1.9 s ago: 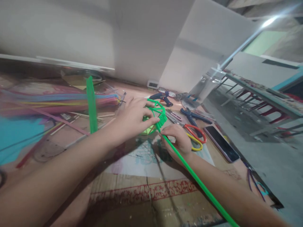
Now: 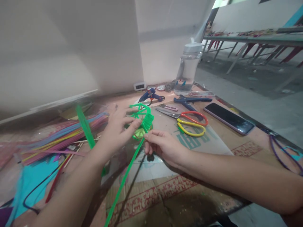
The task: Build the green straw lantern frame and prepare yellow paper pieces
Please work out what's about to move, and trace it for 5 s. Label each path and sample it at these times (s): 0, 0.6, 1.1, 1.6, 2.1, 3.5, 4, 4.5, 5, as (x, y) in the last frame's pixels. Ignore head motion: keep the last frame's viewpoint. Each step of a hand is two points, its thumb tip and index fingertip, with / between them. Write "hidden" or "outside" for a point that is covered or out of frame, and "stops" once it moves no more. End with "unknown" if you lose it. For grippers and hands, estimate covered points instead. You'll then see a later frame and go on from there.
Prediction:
green octagonal lantern frame: (142, 120) (142, 120) (141, 120) (141, 120) (142, 120) (141, 120) (136, 121) (136, 126) (136, 126)
long green pipe cleaner: (125, 178) (131, 179) (133, 180) (137, 180) (137, 181) (139, 183) (165, 191) (149, 128) (203, 137)
left hand: (141, 121)/(141, 126) (140, 122)/(140, 126) (140, 121)/(141, 126) (140, 122)/(141, 126) (141, 121)/(141, 127) (140, 122)/(141, 128) (144, 132)/(147, 127) (139, 132)/(142, 130) (140, 137)/(143, 137)
right hand: (142, 135)/(147, 144) (142, 136)/(145, 144) (144, 136)/(146, 142) (145, 135)/(147, 141) (144, 136)/(146, 143) (147, 135)/(149, 143) (149, 132)/(154, 138) (152, 130)/(143, 130) (151, 133)/(147, 135)

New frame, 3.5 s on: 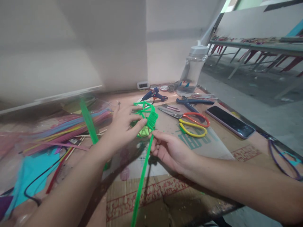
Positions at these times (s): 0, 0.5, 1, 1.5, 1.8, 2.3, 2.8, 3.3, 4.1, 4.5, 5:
long green pipe cleaner: (143, 178) (168, 186) (154, 125) (207, 137) (205, 137) (198, 126) (212, 146) (202, 139) (210, 141) (210, 138) (212, 139)
left hand: (144, 120)/(145, 125) (150, 128)/(153, 125) (145, 128)/(147, 127) (146, 134)/(147, 134) (144, 134)/(147, 134) (149, 139)/(151, 138) (146, 135)/(143, 138) (136, 158)/(138, 149) (152, 141)/(154, 138) (157, 143)/(159, 145) (159, 144)/(158, 133)
right hand: (151, 132)/(153, 140) (154, 129)/(159, 135) (157, 127)/(148, 127) (155, 131)/(151, 132) (156, 131)/(157, 135) (157, 138)/(154, 136) (162, 132)/(158, 132) (163, 133)/(158, 134) (163, 135)/(158, 135) (161, 137)/(157, 137) (162, 134)/(160, 139)

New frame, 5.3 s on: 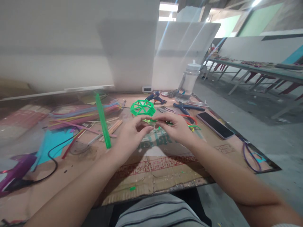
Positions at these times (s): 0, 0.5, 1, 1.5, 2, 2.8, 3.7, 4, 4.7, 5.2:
long green pipe cleaner: (190, 127) (190, 127) (190, 127) (190, 127) (190, 128) (189, 127) (159, 116) (188, 130) (196, 135) (153, 124)
left hand: (152, 127)/(153, 119) (154, 127)/(153, 121) (154, 126)/(153, 124) (152, 123)/(152, 127) (148, 120)/(147, 125) (146, 119)/(146, 124) (138, 124)/(135, 132) (142, 120)/(143, 119) (158, 132)/(159, 137) (150, 123)/(151, 125)
right hand: (157, 122)/(152, 121) (158, 121)/(153, 121) (158, 121)/(152, 121) (157, 123)/(151, 123) (157, 122)/(155, 124) (158, 124)/(158, 125) (163, 118)/(163, 120) (157, 126)/(156, 127) (155, 120)/(159, 126) (150, 127)/(156, 129)

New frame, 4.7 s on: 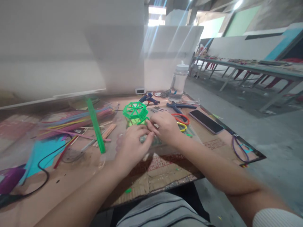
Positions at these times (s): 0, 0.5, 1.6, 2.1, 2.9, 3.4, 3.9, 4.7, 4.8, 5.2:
long green pipe cleaner: (186, 132) (146, 125) (159, 117) (167, 119) (164, 119) (169, 124) (166, 122) (152, 130) stops
red and yellow handled scissors: (179, 121) (179, 121) (174, 104) (185, 105) (157, 127) (155, 131) (153, 131) (168, 120) (167, 121) (166, 127)
left hand: (150, 132)/(152, 138) (142, 125)/(144, 126) (126, 123)/(127, 129) (113, 116)/(114, 121) (135, 120)/(128, 127) (142, 123)/(137, 129) (141, 121)/(137, 128) (126, 114)/(127, 116) (126, 113)/(127, 116) (127, 107)/(130, 108)
right hand: (147, 121)/(151, 126) (143, 128)/(149, 130) (170, 112)/(171, 99) (177, 105)/(181, 98) (154, 134)/(153, 122) (153, 140)/(148, 125) (152, 141)/(147, 129) (171, 124)/(167, 116) (170, 124)/(167, 117) (154, 102)/(155, 94)

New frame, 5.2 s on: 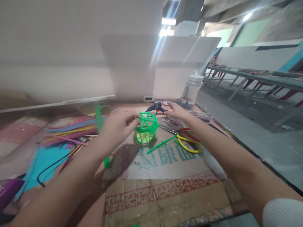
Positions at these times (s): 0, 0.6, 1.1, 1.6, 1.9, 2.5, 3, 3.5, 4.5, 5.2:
dark blue glue gun: (156, 107) (166, 98) (172, 121) (171, 132) (174, 132) (172, 133) stops
left hand: (138, 121)/(140, 121) (141, 128)/(144, 128) (143, 131)/(144, 134) (147, 133)/(147, 137) (148, 133)/(149, 138) (147, 132)/(147, 136) (149, 133)/(148, 137) (149, 132)/(148, 137) (148, 132)/(148, 136) (146, 132)/(146, 135)
right hand: (163, 112)/(165, 104) (164, 105)/(165, 107) (171, 130)/(173, 132) (168, 141)/(175, 140) (169, 140)/(177, 138) (168, 142)/(178, 140) stops

